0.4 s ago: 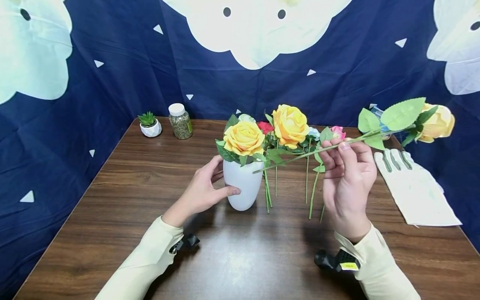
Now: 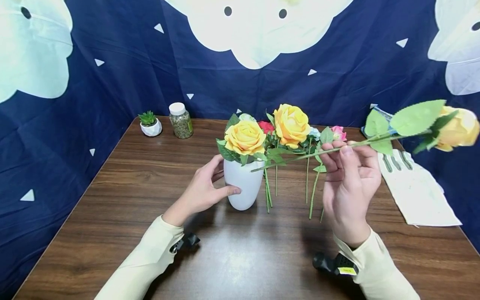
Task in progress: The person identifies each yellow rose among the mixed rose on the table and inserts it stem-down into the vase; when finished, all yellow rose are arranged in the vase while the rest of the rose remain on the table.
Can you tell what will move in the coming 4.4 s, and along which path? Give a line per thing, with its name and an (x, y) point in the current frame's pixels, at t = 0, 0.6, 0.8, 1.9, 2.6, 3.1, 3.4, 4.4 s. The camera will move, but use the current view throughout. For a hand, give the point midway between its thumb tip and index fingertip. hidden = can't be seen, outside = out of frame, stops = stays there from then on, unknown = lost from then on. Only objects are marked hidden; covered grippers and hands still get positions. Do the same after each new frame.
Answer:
yellow rose: (455, 129) (467, 161) (460, 156) (384, 119) (340, 111) (325, 111) (318, 111) (312, 118)
right hand: (341, 146) (333, 155) (323, 156) (280, 147) (261, 149) (256, 151) (251, 152) (250, 155)

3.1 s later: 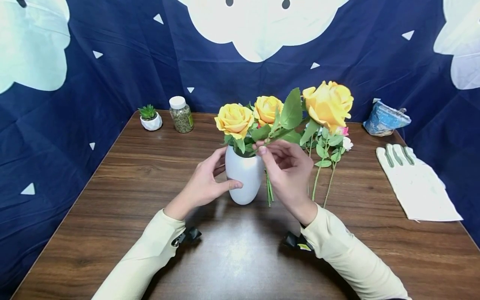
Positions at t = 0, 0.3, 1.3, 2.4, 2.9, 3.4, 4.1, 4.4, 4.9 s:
yellow rose: (329, 105) (321, 106) (315, 113) (269, 136) stops
right hand: (258, 145) (253, 147) (252, 150) (276, 153) (322, 129) (304, 132) (287, 140) (284, 141) (280, 142)

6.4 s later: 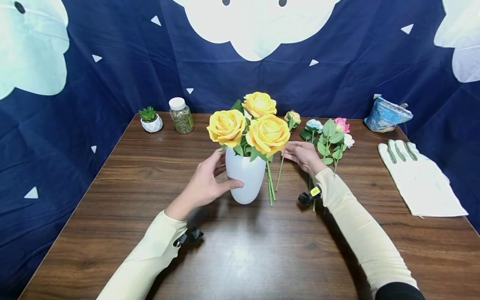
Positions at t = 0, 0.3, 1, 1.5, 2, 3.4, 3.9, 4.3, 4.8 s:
yellow rose: (293, 119) (312, 110) (382, 110) (392, 110) (418, 91) (438, 95) (411, 84) (394, 113) (313, 67)
right hand: (279, 144) (290, 138) (331, 125) (334, 120) (348, 110) (329, 124) (302, 131) (281, 141) (262, 131)

